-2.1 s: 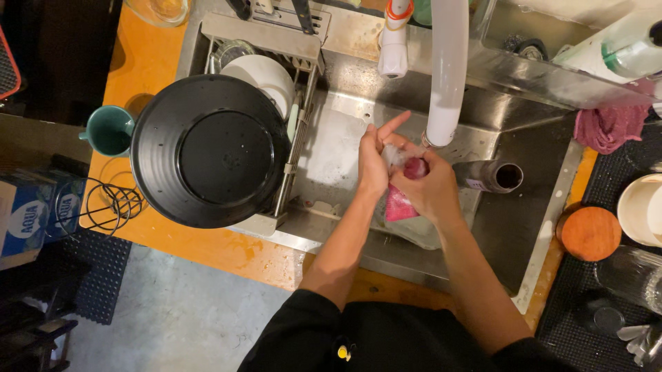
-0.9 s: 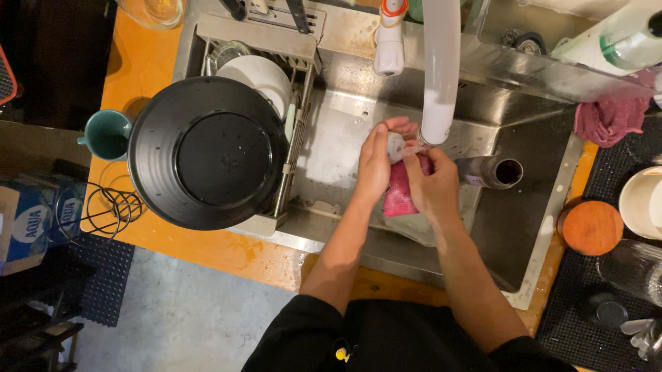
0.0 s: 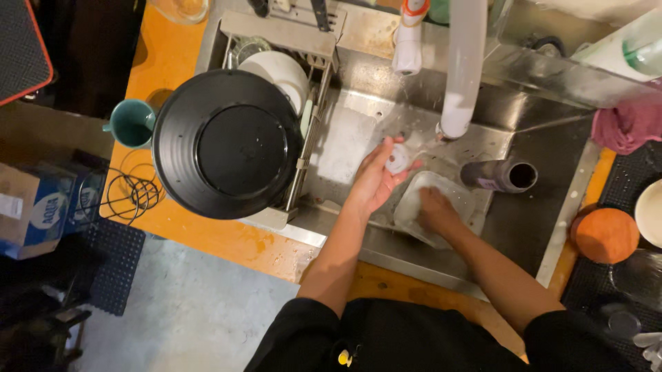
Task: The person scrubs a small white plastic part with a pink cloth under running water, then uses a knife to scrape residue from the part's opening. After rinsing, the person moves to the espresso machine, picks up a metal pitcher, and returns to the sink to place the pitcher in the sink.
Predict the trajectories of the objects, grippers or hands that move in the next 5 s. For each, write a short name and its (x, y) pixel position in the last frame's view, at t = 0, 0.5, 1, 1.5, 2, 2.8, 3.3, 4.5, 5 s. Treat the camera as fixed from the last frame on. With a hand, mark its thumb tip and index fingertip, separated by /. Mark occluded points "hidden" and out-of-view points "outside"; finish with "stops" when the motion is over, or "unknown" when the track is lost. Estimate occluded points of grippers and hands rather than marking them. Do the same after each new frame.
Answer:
small white plastic part: (397, 159) (407, 167) (406, 174) (411, 181) (413, 181) (397, 169) (393, 173) (392, 170) (399, 159)
small pink scrubbing cloth: (448, 195) (446, 176) (425, 183) (428, 186) (432, 181) (456, 170) (413, 191) (440, 197) (441, 204)
left hand: (385, 141)/(403, 142) (388, 148)/(411, 156) (385, 154)/(409, 163) (395, 159)/(418, 164) (399, 161)/(414, 170) (382, 153)/(403, 160) (376, 159)/(403, 167) (379, 151)/(385, 158) (382, 151)/(401, 145)
right hand: (409, 219)/(414, 191) (451, 167)/(443, 150) (433, 157)/(422, 162) (440, 154)/(428, 161) (426, 158)/(425, 166) (492, 157)/(457, 154) (409, 207)/(410, 183) (447, 191)/(444, 180) (444, 202)/(444, 188)

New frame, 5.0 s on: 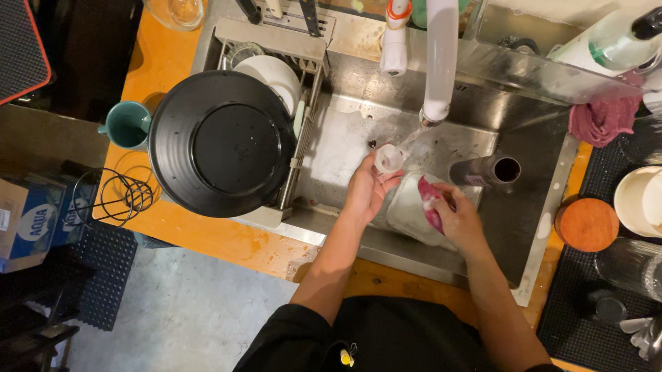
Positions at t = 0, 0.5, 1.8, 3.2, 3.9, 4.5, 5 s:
small white plastic part: (389, 159) (395, 155) hidden (378, 163) (372, 164) (384, 139) (365, 145)
small pink scrubbing cloth: (431, 203) (420, 209) stops
long black-handled knife: (309, 18) (309, 18) (309, 18) outside (459, 173) (472, 198) (467, 228)
left hand: (373, 152)/(391, 146) (381, 133)/(405, 149) (394, 122)/(408, 121) (365, 150)/(380, 153) (361, 152)/(377, 146) (370, 135)/(383, 119) (370, 140)/(365, 132)
right hand: (434, 200)/(434, 187) (417, 192)/(420, 186) (399, 137)/(395, 134) outside (492, 221)/(495, 210) (473, 234)/(472, 220) (464, 231)/(462, 226)

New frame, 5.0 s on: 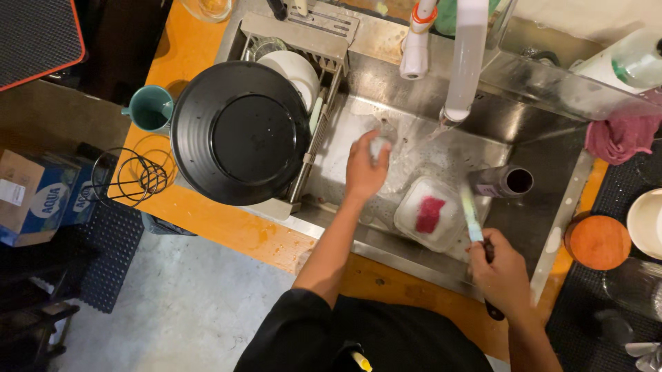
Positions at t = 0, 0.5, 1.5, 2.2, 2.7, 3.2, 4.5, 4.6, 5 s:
small white plastic part: (380, 149) (366, 163) (378, 164) (373, 168) (371, 171) (375, 168) (375, 174) (374, 174) (370, 169)
long black-handled knife: (476, 238) (418, 232) (419, 232) (411, 236) (418, 238) (418, 234) (422, 241) (421, 241) (419, 246)
left hand: (385, 144)/(380, 136) (352, 158)/(362, 146) (359, 160)/(366, 155) (358, 162)/(363, 159) (359, 159)/(366, 156) (362, 157)/(368, 154) (355, 140)/(375, 163) (353, 140)/(374, 163) (351, 137)/(370, 157)
right hand: (473, 241)/(471, 236) (429, 264)/(427, 228) (420, 265)/(419, 223) (413, 264)/(412, 222) (418, 260)/(412, 221) (414, 254)/(415, 220) (428, 270)/(429, 231) (426, 271)/(428, 231) (423, 270)/(424, 230)

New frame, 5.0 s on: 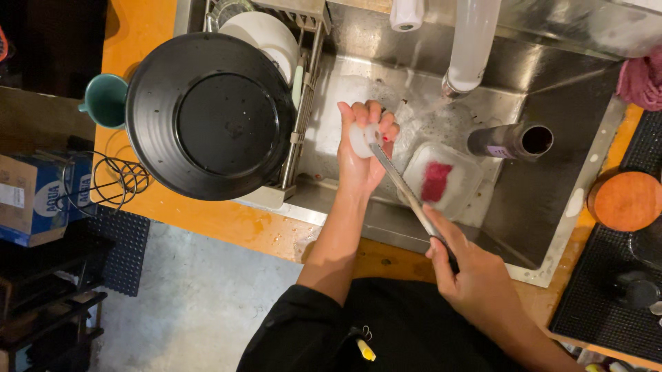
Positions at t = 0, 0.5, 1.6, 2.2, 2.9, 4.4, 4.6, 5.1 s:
small white plastic part: (365, 139) (374, 132) (372, 138) (380, 144) (382, 140) (368, 148) (368, 148) (375, 149)
long black-handled knife: (425, 220) (426, 202) (437, 205) (432, 204) (442, 202) (450, 207) (451, 205) (440, 209)
left hand: (339, 105)/(364, 126) (357, 99)/(376, 114) (360, 106)/(375, 126) (367, 113)/(382, 130) (371, 117)/(382, 129) (352, 118)/(378, 135) stops
right hand: (431, 246)/(429, 203) (442, 236)/(433, 198) (455, 230)/(441, 199) (448, 227)/(435, 197) (459, 228)/(446, 198) (478, 227)/(448, 200) (479, 226)/(449, 200) (465, 229)/(442, 202)

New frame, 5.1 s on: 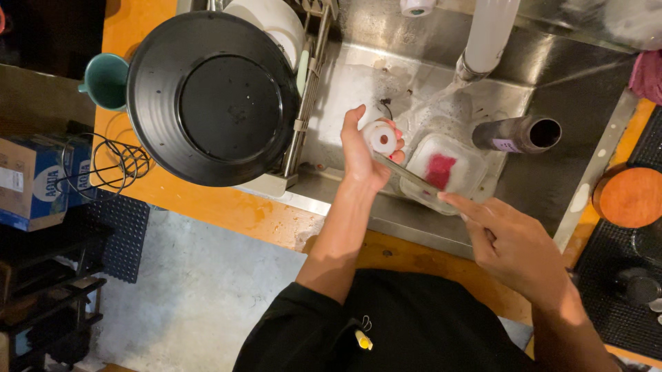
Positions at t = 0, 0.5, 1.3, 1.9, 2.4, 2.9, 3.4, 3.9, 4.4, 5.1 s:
small white plastic part: (380, 138) (364, 128) (364, 132) (368, 134) (369, 135) (371, 138) (369, 131) (370, 130) (408, 108) (409, 111)
long black-handled knife: (445, 200) (434, 202) (433, 201) (430, 195) (425, 187) (420, 189) (419, 195) (434, 184) (492, 174) (457, 192)
left hand: (359, 108)/(386, 126) (326, 118)/(352, 115) (330, 115)/(358, 118) (332, 119)/(361, 120) (334, 121)/(365, 120) (337, 125)/(362, 123) (336, 123)/(357, 118) (345, 126)/(356, 120) (389, 92)/(404, 92) (393, 96)/(411, 95)
right hand: (469, 221)/(447, 193) (447, 226)/(435, 194) (446, 222)/(434, 194) (445, 214)/(432, 191) (448, 208)/(428, 189) (435, 209)/(422, 188) (429, 215)/(422, 192) (445, 211)/(440, 186) (481, 187)/(493, 156) (457, 208)/(456, 183)

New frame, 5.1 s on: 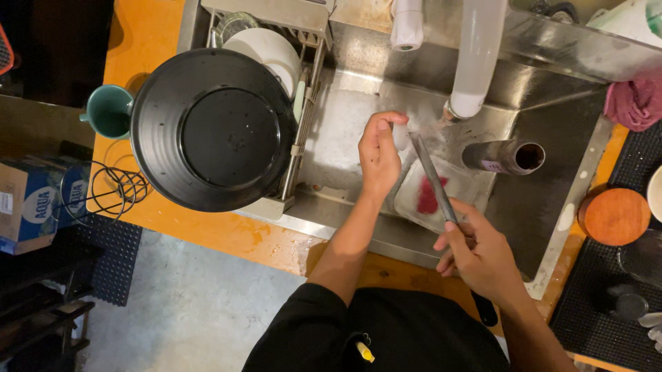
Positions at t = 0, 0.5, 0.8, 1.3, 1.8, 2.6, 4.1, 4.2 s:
long black-handled knife: (448, 212) (446, 212) (437, 210) (426, 204) (440, 198) (424, 202) (439, 206) (440, 205)
left hand: (384, 121)/(401, 120) (385, 124)/(395, 128) (385, 126)/(393, 130) (378, 131)/(388, 133) (372, 131)/(383, 133) (365, 123)/(392, 123) (369, 120)/(398, 113) (369, 120)/(401, 118)
right hand: (449, 227)/(446, 203) (448, 227)/(442, 201) (436, 226)/(432, 201) (424, 218)/(420, 196) (434, 212)/(431, 188) (427, 211)/(420, 191) (439, 217)/(439, 185) (440, 216)/(438, 185)

